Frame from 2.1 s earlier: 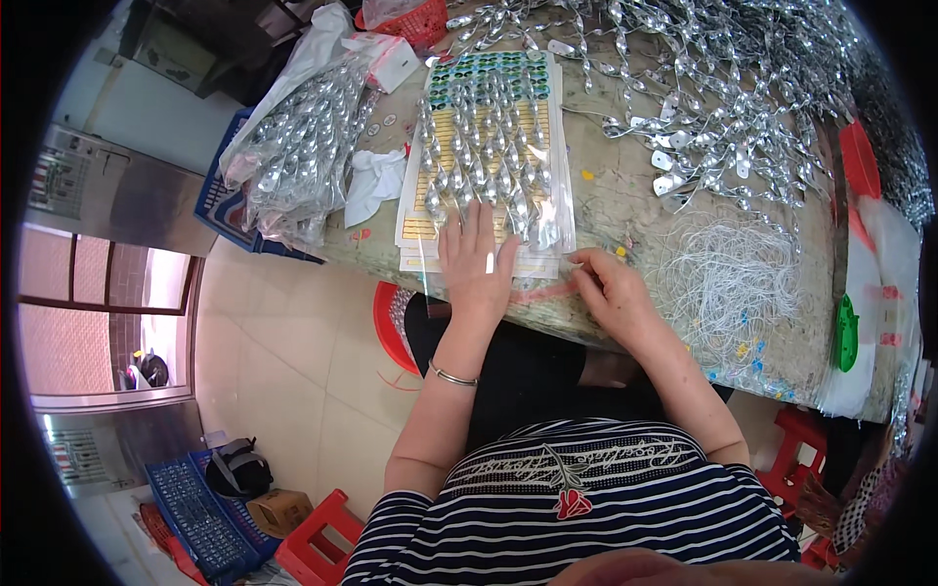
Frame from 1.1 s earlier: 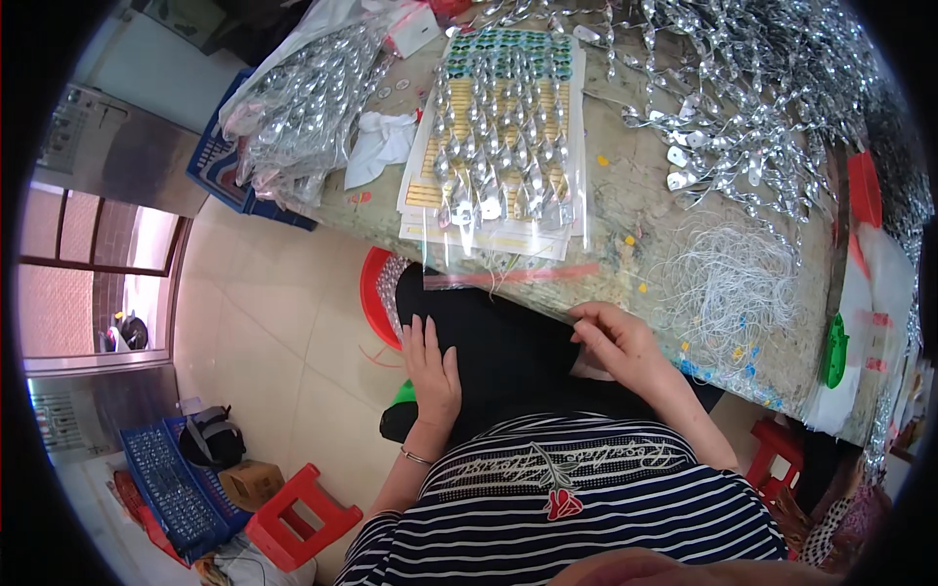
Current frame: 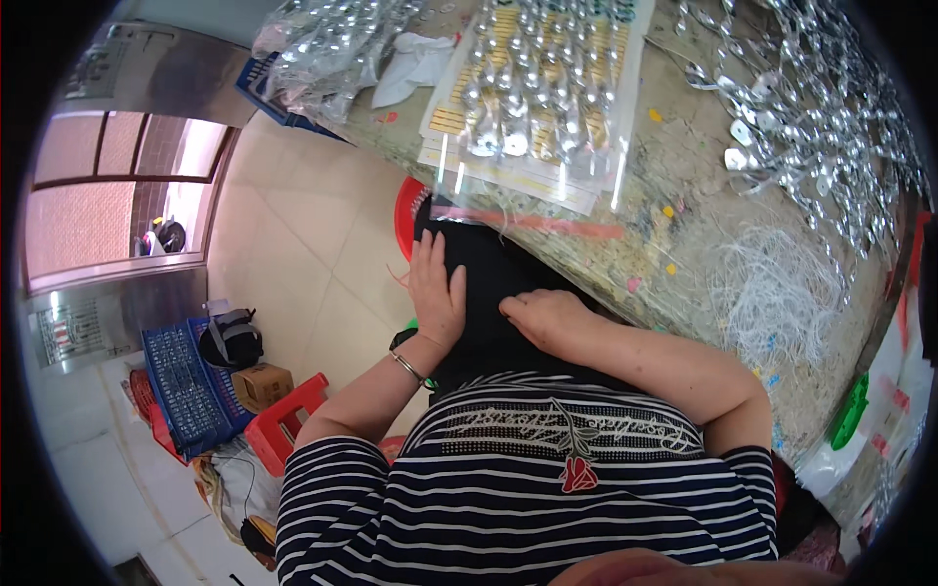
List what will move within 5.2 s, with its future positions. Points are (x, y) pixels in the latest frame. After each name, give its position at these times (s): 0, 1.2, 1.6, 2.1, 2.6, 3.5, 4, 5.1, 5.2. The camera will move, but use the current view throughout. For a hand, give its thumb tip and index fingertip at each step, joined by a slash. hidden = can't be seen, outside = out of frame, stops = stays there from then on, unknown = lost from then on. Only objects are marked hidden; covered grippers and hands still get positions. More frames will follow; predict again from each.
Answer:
left hand: (461, 268)/(437, 234) (455, 270)/(438, 240) (449, 265)/(433, 237) (445, 259)/(429, 230) (488, 243)/(470, 210) (579, 321)/(590, 289) (591, 328)/(599, 305) (487, 149)/(460, 112) (485, 143)/(460, 108)
right hand: (521, 321)/(515, 314) (515, 327)/(506, 316) (507, 315)/(505, 305) (540, 311)/(539, 301) (595, 324)/(591, 313) (593, 278)/(604, 254) (604, 281)/(607, 261) (611, 280)/(620, 255) (611, 280)/(620, 255)

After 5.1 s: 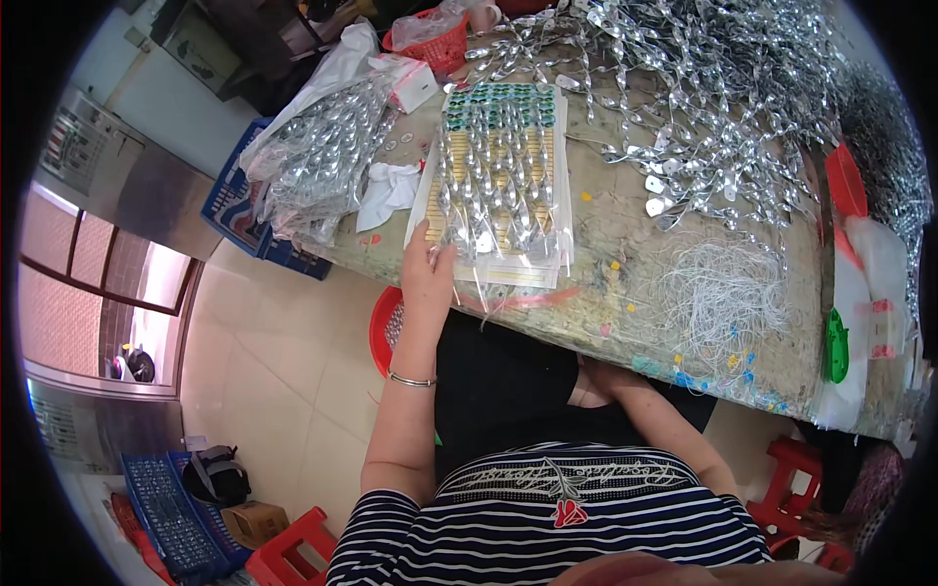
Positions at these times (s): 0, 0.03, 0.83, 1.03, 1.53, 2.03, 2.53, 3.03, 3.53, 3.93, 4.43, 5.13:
clear plastic bag of silver spiral rods: (498, 185) (497, 182) (479, 177) (483, 174) (476, 168) (484, 170) (481, 180) stops
silver spiral rod: hidden hidden hidden hidden hidden hidden hidden (709, 162) (671, 316) (576, 352) (566, 370) (557, 372)
left hand: (456, 254)/(428, 227) (454, 249)/(428, 223) (534, 227)/(514, 175) (540, 220)/(526, 171) (537, 209)/(521, 167) (503, 252)/(503, 233) (505, 372)/(511, 369) (531, 391)/(534, 386) (502, 361)/(513, 351) (565, 366)/(572, 333) (561, 379)/(574, 366) (552, 381)/(563, 379)
right hand: (581, 345)/(582, 322) (581, 345)/(582, 322) (579, 346)/(580, 321) (584, 337)/(584, 315) (581, 334)/(580, 316) (578, 389)/(577, 382) (676, 240)/(671, 225) (716, 155)/(714, 144) (807, 222)/(785, 200) (578, 354)/(575, 352) (655, 259)/(659, 253) (768, 272)/(755, 278)

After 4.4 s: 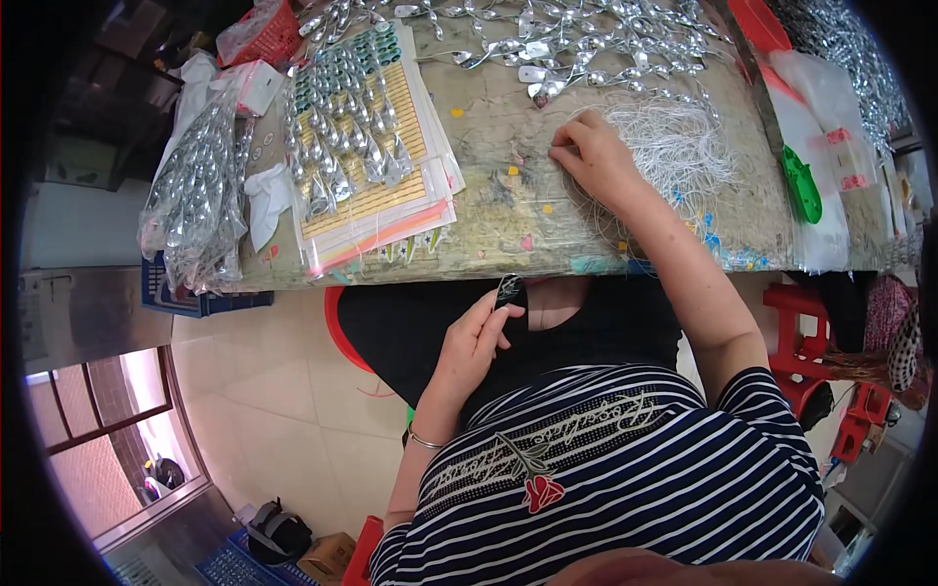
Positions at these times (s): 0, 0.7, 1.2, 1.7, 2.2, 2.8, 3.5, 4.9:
silver spiral rod: (504, 300) (497, 305) (481, 292) (476, 286) (483, 283) (489, 291) (496, 300) hidden
left hand: (502, 312)/(513, 293) (495, 317)/(507, 310) (496, 304)/(494, 279) (493, 297)/(496, 292) (475, 298)/(484, 272) unknown
right hand: (558, 147)/(561, 140) (684, 113)/(670, 126) (516, 276)/(505, 269) (508, 295)/(503, 290) (520, 289)/(518, 292) (517, 292)/(522, 296) (512, 292)/(517, 296) (505, 309)/(506, 314)

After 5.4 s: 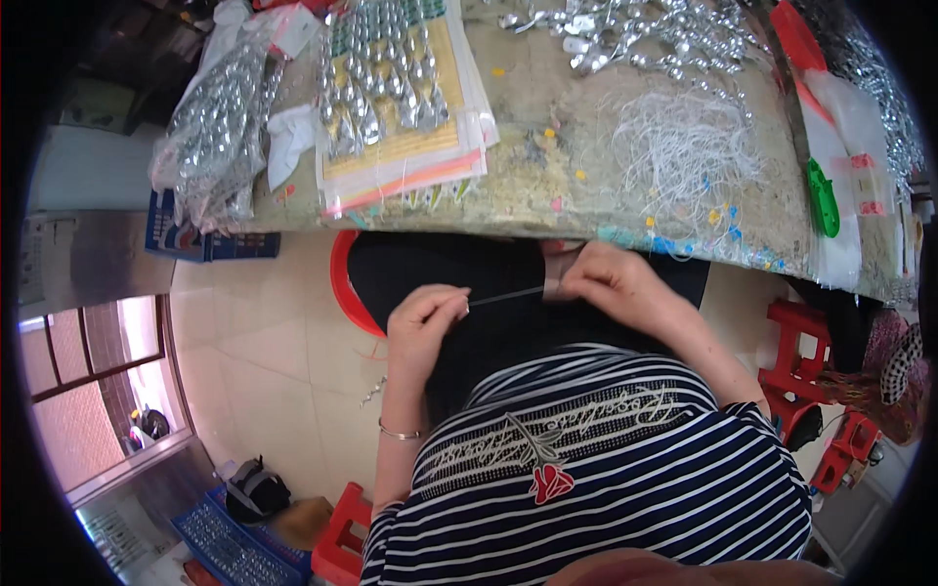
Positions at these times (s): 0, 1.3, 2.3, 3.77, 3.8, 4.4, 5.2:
silver spiral rod: (418, 349) (428, 351) (426, 349) (414, 361) (414, 361) (429, 353) (420, 368)
short white string: (507, 296) (530, 264) (534, 259) (540, 262) (542, 260) (546, 258) (527, 266)
left hand: (461, 300)/(465, 297) (521, 269)/(529, 267) (529, 269)/(534, 260) (508, 268)/(529, 268) (512, 271)/(528, 269) (527, 277)/(528, 267) (523, 270)/(529, 267)
right hand: (574, 287)/(574, 284) (547, 256)/(541, 253) (543, 254)/(539, 252) (556, 246)/(564, 242) (556, 247)/(564, 243) (568, 246)/(557, 258) (542, 287)/(538, 279)

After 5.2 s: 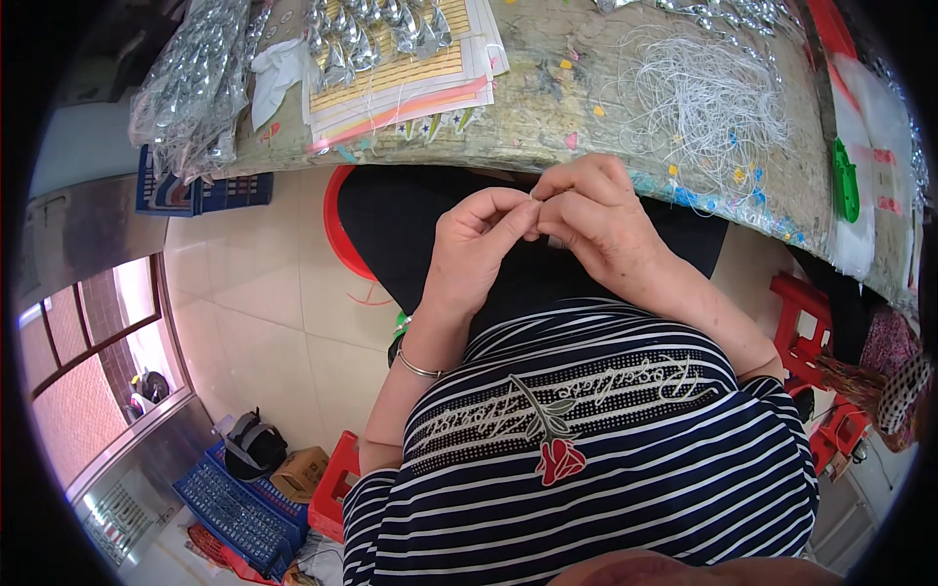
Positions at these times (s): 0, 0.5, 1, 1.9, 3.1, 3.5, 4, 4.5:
silver spiral rod: (410, 319) (419, 311) (417, 317) (424, 305) (416, 307) stops
right hand: (551, 229)/(548, 219) (551, 197)/(558, 200) (545, 190)/(541, 194) (551, 207)/(551, 198) (547, 204)/(538, 201) (536, 209)/(530, 206) stops

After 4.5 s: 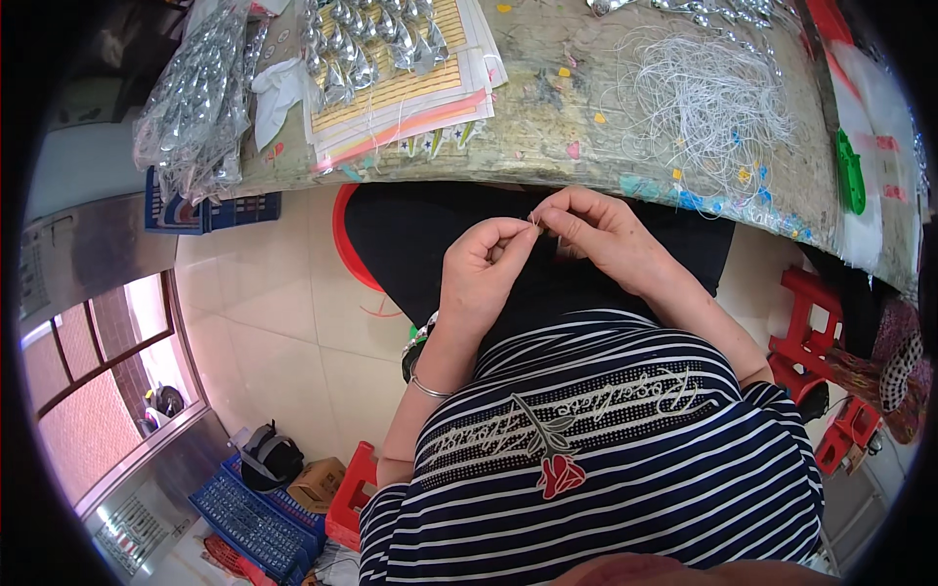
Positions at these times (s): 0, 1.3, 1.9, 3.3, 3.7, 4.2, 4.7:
silver spiral rod: (427, 328) (419, 342) hidden hidden (416, 341) (508, 273) (498, 266)
left hand: (529, 234)/(530, 232) (530, 242)/(531, 239) (527, 245)/(529, 238) (531, 246)/(532, 240) (523, 251)/(524, 246) (514, 258)/(521, 247) (520, 263)/(519, 251)
right hand: (545, 218)/(535, 218) (537, 260)/(525, 229) (550, 243)/(542, 234) (560, 233)/(560, 230) (556, 235)/(562, 233) (566, 207)/(560, 215) (569, 202)/(562, 213)

